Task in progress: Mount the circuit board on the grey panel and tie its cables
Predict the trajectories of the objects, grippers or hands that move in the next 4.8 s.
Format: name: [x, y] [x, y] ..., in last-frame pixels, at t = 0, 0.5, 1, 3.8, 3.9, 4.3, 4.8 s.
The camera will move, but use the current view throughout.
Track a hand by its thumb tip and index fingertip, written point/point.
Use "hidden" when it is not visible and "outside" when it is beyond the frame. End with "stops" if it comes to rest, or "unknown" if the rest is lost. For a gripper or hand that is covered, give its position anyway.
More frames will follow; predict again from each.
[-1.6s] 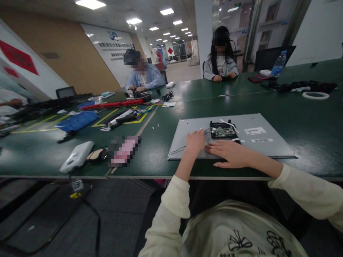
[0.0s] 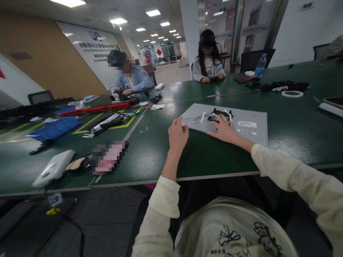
grey flat panel: [225, 124] [255, 119] [273, 118] [283, 119] stops
circuit board in black frame with cables: [221, 116] [247, 111] [266, 111] [266, 101] [265, 95] [232, 104] [207, 133]
white tape strip: [230, 115] [230, 115] [230, 115] hidden hidden [246, 103] [214, 124]
left hand: [185, 126]/[183, 118] [186, 127]/[184, 117] [187, 128]/[184, 117] [198, 124]/[199, 126] [198, 124]/[200, 126] [192, 117]/[194, 115] [200, 119]/[197, 114]
right hand: [208, 133]/[211, 124] [227, 119]/[235, 113] [242, 115]/[251, 111] [269, 104]/[272, 101] [271, 99]/[274, 97] [239, 104]/[243, 103] [210, 127]/[211, 127]

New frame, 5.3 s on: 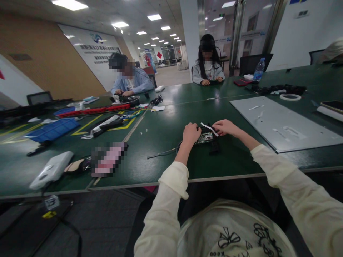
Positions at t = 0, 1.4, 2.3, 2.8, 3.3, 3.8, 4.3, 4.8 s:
white tape strip: [259, 116] hidden [193, 134] [192, 133] [193, 133] [188, 135] [189, 135] [191, 136]
white tape strip: [256, 107] [256, 107] [256, 107] [251, 99] [247, 92] [184, 140] stops

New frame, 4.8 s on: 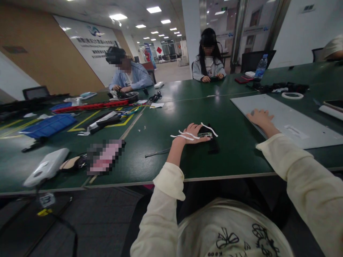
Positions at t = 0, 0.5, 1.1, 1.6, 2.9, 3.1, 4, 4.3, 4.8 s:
grey flat panel: [282, 120] [281, 119] [263, 120] [252, 124] [216, 141] [215, 141] [216, 138] stops
circuit board in black frame with cables: [205, 136] [206, 134] [206, 133] [203, 123] [214, 136] [213, 134] [208, 133] stops
white tape strip: [189, 134] [190, 134] [189, 133] [185, 128] [198, 135] [195, 134] [166, 162] [165, 165] [166, 169]
white tape strip: [182, 137] [185, 137] [183, 136] [178, 133] [191, 139] [188, 138] [158, 171] [160, 176] [161, 181]
white tape strip: [210, 128] [210, 128] [212, 128] [209, 115] [221, 130] [220, 128] [216, 126] stops
left hand: [210, 140]/[204, 125] [210, 144]/[206, 125] [210, 143]/[208, 125] [207, 133]/[203, 114] [218, 146]/[215, 126] [216, 141]/[211, 121] [185, 153]/[180, 141] [182, 151]/[179, 144] [180, 152]/[176, 146]
right hand: [248, 114]/[255, 112] [244, 114]/[249, 113] [226, 124]/[229, 117] [215, 138]/[217, 124] [242, 137]/[236, 129] [241, 139]/[237, 131] [235, 132]/[231, 123] [220, 137]/[215, 117] [216, 140]/[211, 120]

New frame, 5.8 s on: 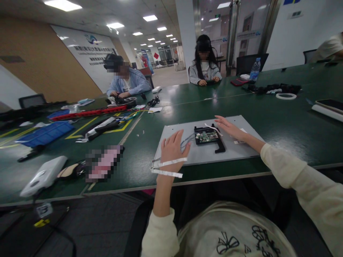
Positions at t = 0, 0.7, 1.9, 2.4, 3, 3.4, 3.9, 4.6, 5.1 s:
white tape strip: [171, 162] [187, 137] [202, 131] [200, 135] stops
white tape strip: [167, 173] [180, 140] [197, 137] [195, 140] stops
left hand: [188, 143]/[184, 131] [207, 143]/[201, 123] [210, 126]/[212, 122] [207, 130]/[209, 125] [207, 131]/[208, 127] stops
right hand: [218, 124]/[214, 116] [216, 131]/[212, 119] [214, 140]/[210, 119] [219, 127]/[216, 124] [218, 131]/[217, 131] [218, 134]/[216, 131] [218, 134]/[216, 130] [219, 132]/[219, 136] [219, 132]/[219, 135]

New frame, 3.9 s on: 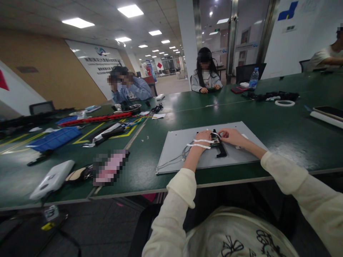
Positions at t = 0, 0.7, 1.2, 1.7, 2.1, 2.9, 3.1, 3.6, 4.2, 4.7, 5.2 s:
white tape strip: [203, 141] [203, 140] [202, 141] [204, 141] [207, 139] [221, 137] [222, 143] [221, 146] stops
white tape strip: [199, 146] [199, 144] [199, 146] [200, 147] [199, 146] [196, 150] [199, 156] [200, 158] [204, 161] stops
left hand: [210, 136]/[212, 134] [210, 136]/[212, 134] [209, 136]/[210, 134] [209, 132]/[211, 130] [206, 129]/[208, 127] [219, 135]/[215, 144] [219, 142]/[216, 147] [217, 143]/[215, 149] [217, 146]/[213, 149] stops
right hand: [221, 139]/[218, 135] [221, 137]/[221, 141] [221, 137]/[221, 140] [214, 140]/[216, 145] [217, 137]/[219, 142] [225, 134]/[231, 138] [226, 140]/[231, 143] [227, 142]/[231, 146] [226, 145]/[230, 148] [228, 142]/[232, 145] [226, 145]/[231, 147]

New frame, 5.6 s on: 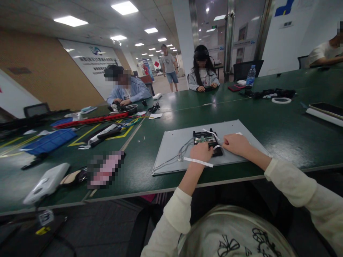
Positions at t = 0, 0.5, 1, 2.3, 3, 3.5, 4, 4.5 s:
white tape strip: [198, 161] [198, 161] [196, 161] [188, 144] [186, 147] [187, 148] [185, 147] [182, 147]
left hand: [211, 148]/[206, 149] [208, 149]/[206, 151] [207, 149]/[206, 151] [185, 152]/[186, 148] [182, 150]/[185, 143] [185, 148]/[184, 144] [186, 150]/[183, 141] [185, 151]/[181, 140]
right hand: [225, 143]/[228, 145] [218, 158]/[213, 152] [216, 166]/[208, 167] [194, 141]/[192, 141] [192, 153]/[193, 153] [191, 168]/[190, 159] [192, 174]/[186, 161] [192, 171]/[183, 161]

